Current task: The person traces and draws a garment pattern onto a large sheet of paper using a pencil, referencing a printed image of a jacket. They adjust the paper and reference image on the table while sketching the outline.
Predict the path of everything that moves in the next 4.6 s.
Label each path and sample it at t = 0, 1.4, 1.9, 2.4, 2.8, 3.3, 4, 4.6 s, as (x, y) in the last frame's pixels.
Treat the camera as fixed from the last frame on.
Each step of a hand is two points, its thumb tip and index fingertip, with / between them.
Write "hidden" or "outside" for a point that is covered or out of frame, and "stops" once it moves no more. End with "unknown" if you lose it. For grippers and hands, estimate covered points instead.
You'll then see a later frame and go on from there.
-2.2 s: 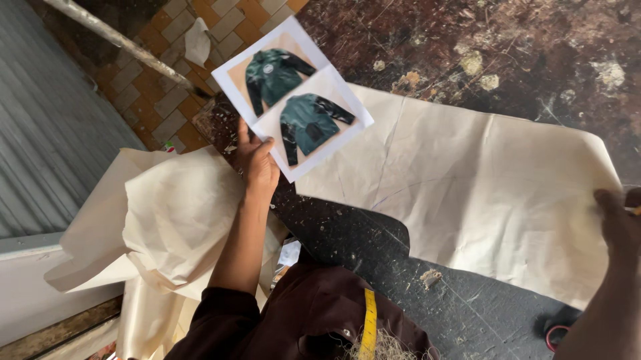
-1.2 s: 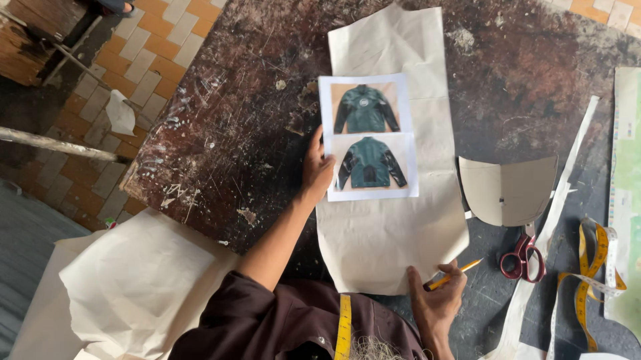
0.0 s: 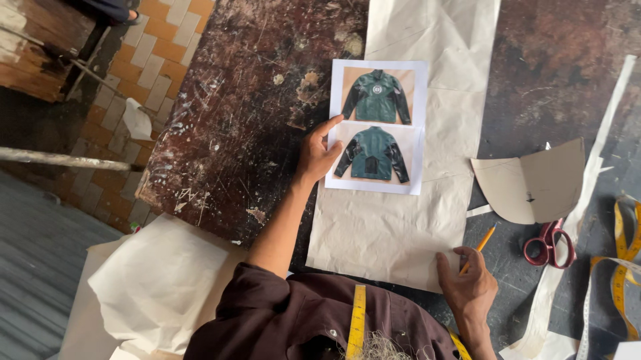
yellow pencil: (478, 250) hidden (433, 200) stops
left hand: (340, 143)/(342, 116) (349, 140)/(349, 126) (348, 142)/(349, 130) (349, 142)/(349, 132) (349, 141)/(349, 130) (349, 142)/(349, 130) (349, 142)/(350, 130) (334, 142)/(336, 128)

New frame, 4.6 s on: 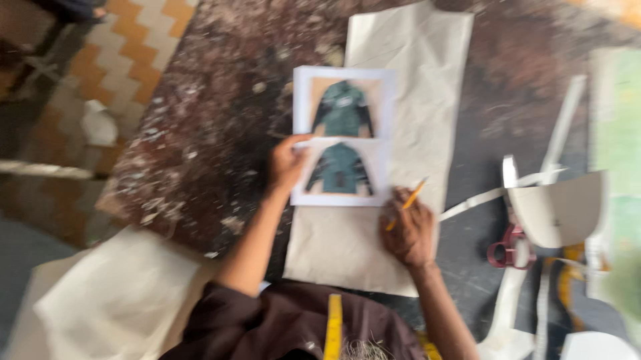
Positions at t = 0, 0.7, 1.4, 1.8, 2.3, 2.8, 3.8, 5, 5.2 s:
printed jacket picture sheet: (343, 137) (285, 140) (273, 145) stops
large paper garment pattern: (401, 150) (401, 150) (401, 150) (407, 156) (384, 145) stops
yellow pencil: (407, 204) (402, 200) (447, 203) (454, 237) (463, 277) (448, 265) (377, 74) (389, 88) (397, 99)
left hand: (308, 148)/(310, 134) (254, 158)/(251, 146) (256, 170)/(248, 148) (385, 231)/(390, 197) (388, 228)/(389, 197) (365, 231)/(364, 207) (354, 194)/(357, 157) stops
right hand: (383, 214)/(388, 200) (380, 213)/(386, 198) (427, 210)/(429, 192) (448, 241)/(449, 222) (461, 278)/(452, 262) (439, 265)/(435, 261) (365, 81)/(372, 76) (377, 95)/(385, 91) (383, 107)/(392, 103)

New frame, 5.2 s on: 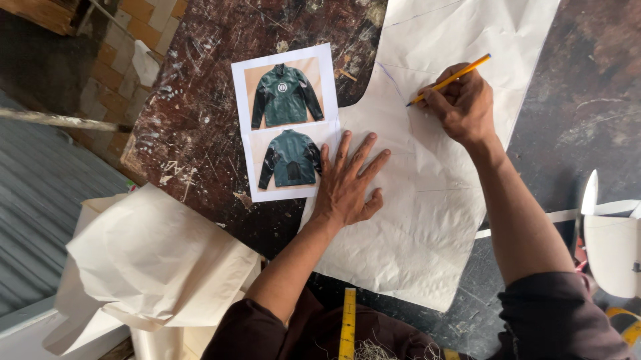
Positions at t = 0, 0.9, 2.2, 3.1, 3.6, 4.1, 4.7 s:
printed jacket picture sheet: (286, 122) (286, 122) (286, 122) (286, 122) (286, 122) (286, 122) (318, 125)
yellow pencil: (449, 80) (462, 120) (462, 188) (600, 333) outside (632, 359) (506, 321)
left hand: (374, 194)/(385, 152) (376, 196)/(388, 156) (389, 198)/(392, 154) (414, 185)/(416, 142) (403, 244)/(402, 208) (408, 267)/(405, 229) (316, 163)/(261, 138)
right hand: (429, 89)/(441, 84) (440, 127)/(451, 122) (440, 191)/(448, 186) (560, 335)/(600, 351) outside (584, 323)/(630, 316) (486, 327)/(499, 309)

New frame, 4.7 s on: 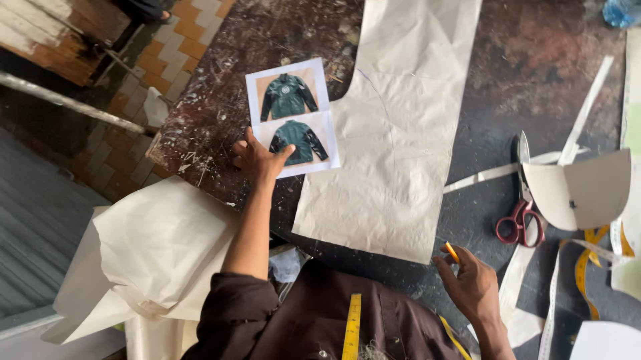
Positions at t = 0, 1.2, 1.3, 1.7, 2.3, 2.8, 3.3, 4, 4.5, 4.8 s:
printed jacket picture sheet: (292, 118) (294, 104) (301, 113) (351, 160) (349, 168) stops
yellow pencil: (452, 253) (436, 250) (435, 249) (434, 248) (387, 242) (386, 245) (387, 249) stops
left hand: (292, 149)/(247, 128) (272, 138)/(269, 125) (275, 141)/(272, 128) (318, 180)/(310, 153) (325, 196)/(321, 175) (329, 197)/(321, 168) (385, 223)/(393, 180) (384, 228)/(388, 177) (358, 244)/(342, 249) (315, 202)/(315, 194)
right hand: (437, 260)/(446, 246) (425, 252)/(435, 251) (426, 251)/(436, 250) (424, 247)/(434, 247) (388, 246)/(389, 229) (388, 247)/(387, 236) (386, 245)/(388, 233) (385, 244)/(387, 236) (385, 250)/(386, 237) (387, 252)/(387, 237)

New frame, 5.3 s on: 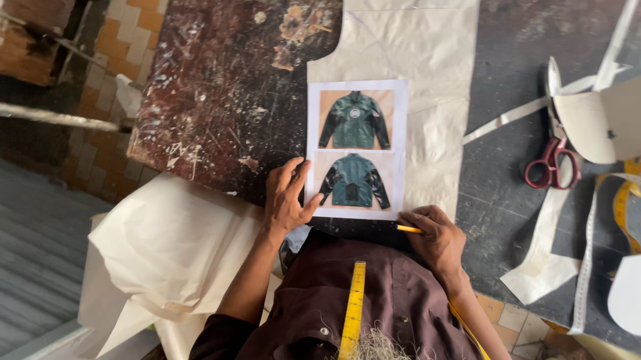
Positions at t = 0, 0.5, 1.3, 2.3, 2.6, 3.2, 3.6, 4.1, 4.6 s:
yellow pencil: (410, 229) (412, 228) (411, 229) (412, 231) (413, 229) (446, 152) (417, 150) stops
left hand: (322, 194)/(308, 163) (323, 194)/(309, 164) (397, 200)/(398, 146) (397, 202)/(398, 146) (397, 201)/(397, 143) (396, 201)/(388, 133) stops
right hand: (404, 224)/(404, 213) (405, 221)/(405, 211) (406, 221)/(407, 211) (406, 221)/(407, 211) (406, 222)/(407, 210) (438, 147)/(429, 145) (415, 158)/(405, 137) (413, 155)/(414, 125) (412, 157)/(410, 128)

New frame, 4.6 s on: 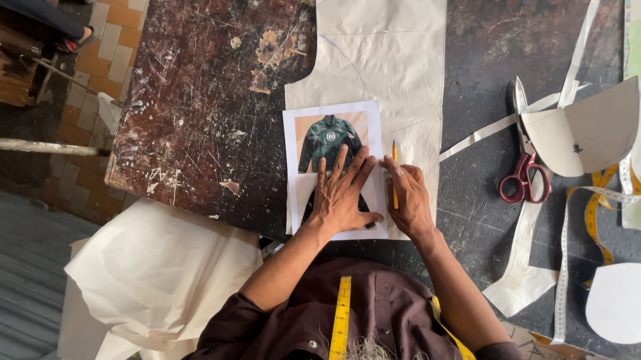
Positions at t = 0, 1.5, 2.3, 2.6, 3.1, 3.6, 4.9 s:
printed jacket picture sheet: (335, 171) (335, 171) (335, 171) (335, 171) (335, 171) (335, 171) (468, 174)
yellow pencil: (395, 175) (402, 239) (411, 244) (410, 226) (417, 230) (406, 216) (475, 241)
left hand: (380, 224)/(371, 157) (378, 226)/(370, 157) (377, 221)/(367, 162) (333, 213)/(315, 178) (331, 215)/(303, 178) (316, 215)/(300, 181) (402, 204)/(408, 168)
right hand: (391, 181)/(387, 155) (389, 228)/(387, 213) (400, 244)/(402, 244) (402, 230)/(396, 220) (402, 226)/(398, 218) (388, 218)/(387, 212) (455, 227)/(454, 237)

